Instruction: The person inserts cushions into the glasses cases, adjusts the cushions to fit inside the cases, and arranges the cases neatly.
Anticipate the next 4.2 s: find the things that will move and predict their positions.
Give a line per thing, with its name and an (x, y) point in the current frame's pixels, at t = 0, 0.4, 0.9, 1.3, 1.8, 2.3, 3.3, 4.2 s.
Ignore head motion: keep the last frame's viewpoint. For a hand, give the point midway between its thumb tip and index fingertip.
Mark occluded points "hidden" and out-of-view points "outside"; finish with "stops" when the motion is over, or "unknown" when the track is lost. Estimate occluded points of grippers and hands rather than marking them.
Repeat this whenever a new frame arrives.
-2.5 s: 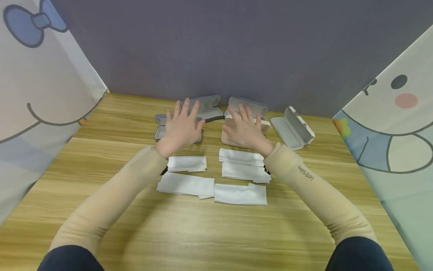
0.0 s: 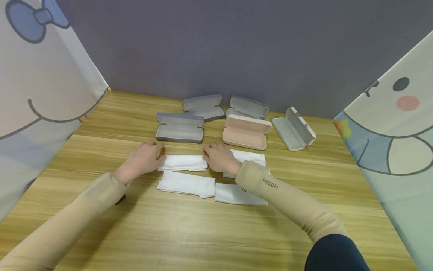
folded white cloth cushion: (183, 163) (184, 162) (184, 162) (184, 161) (182, 147) (179, 136) stops
left hand: (159, 152) (161, 157) (162, 162) (161, 160) (157, 144) (157, 131) (155, 128) (154, 127)
right hand: (201, 154) (202, 158) (203, 161) (204, 158) (201, 145) (198, 133) stops

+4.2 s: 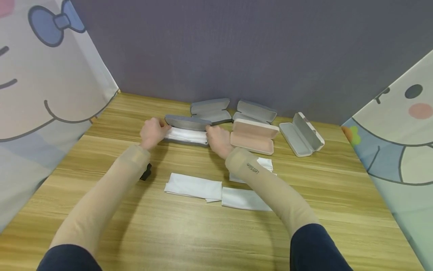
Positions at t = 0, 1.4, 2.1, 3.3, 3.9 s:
left hand: (163, 129) (162, 116) (163, 121) (161, 125) (162, 131)
right hand: (206, 134) (207, 124) (206, 127) (204, 133) (205, 136)

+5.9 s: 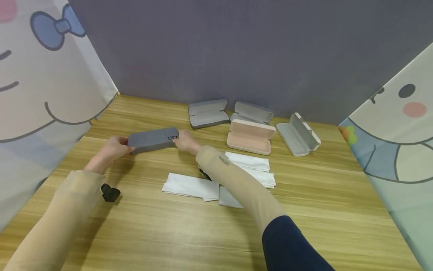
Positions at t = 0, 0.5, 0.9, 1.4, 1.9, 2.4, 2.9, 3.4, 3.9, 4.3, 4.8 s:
folded white cloth cushion: (248, 161) (248, 161) (248, 161) (248, 161) (248, 161) (248, 161) (248, 161) (246, 156) (245, 156) (245, 156) (246, 149)
left hand: (123, 144) (125, 128) (159, 114) (196, 111) (215, 121) (228, 138) (227, 151) (226, 157) (222, 155) (226, 153) (228, 145)
right hand: (171, 136) (178, 135) (196, 126) (226, 125) (251, 134) (270, 147) (272, 158) (267, 161) (267, 164) (269, 162) (273, 153)

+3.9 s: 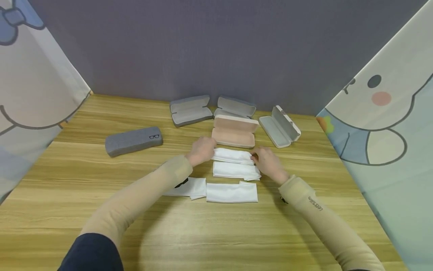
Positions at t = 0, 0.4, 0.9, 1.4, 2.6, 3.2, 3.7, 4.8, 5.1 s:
folded white cloth cushion: (233, 156) (233, 154) (234, 147) (234, 141) stops
left hand: (208, 152) (211, 150) (213, 142) (212, 138) (215, 134) (212, 134) (214, 120) (217, 123) (218, 124)
right hand: (252, 158) (254, 156) (257, 147) (257, 140) (254, 138) (258, 135) (257, 127) (252, 130) (251, 132)

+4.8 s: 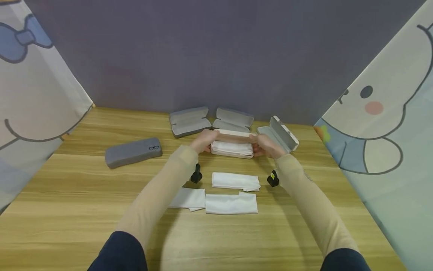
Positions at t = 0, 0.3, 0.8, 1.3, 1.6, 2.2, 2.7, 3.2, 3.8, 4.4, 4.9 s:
pale pink glasses case: (233, 143) (233, 144) (233, 145) (233, 146) (233, 146) (232, 145) (232, 146) (232, 147) (225, 148) (207, 154) (184, 160)
left hand: (216, 132) (217, 134) (217, 139) (215, 140) (214, 140) (214, 142) (212, 143) (212, 146) (204, 148) (184, 156) (159, 165)
right hand: (250, 139) (249, 141) (251, 144) (251, 145) (251, 145) (248, 149) (248, 149) (250, 150) (242, 153) (224, 157) (205, 160)

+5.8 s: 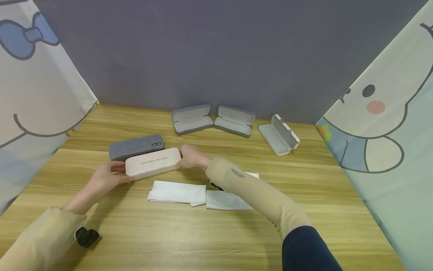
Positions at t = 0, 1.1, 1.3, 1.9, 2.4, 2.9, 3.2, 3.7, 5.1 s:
pale pink glasses case: (154, 163) (139, 166) (121, 171) stops
gray glasses case with light gray lining: (193, 119) (193, 119) (193, 119) (193, 119) (193, 119) (193, 119) (193, 120) (193, 121) (195, 128)
left hand: (122, 174) (103, 174) (101, 160) (150, 120) (169, 114) (172, 115) (172, 116) (172, 114) (171, 119)
right hand: (173, 163) (159, 166) (165, 158) (187, 118) (203, 114) (208, 107) (207, 107) (207, 108) (210, 115)

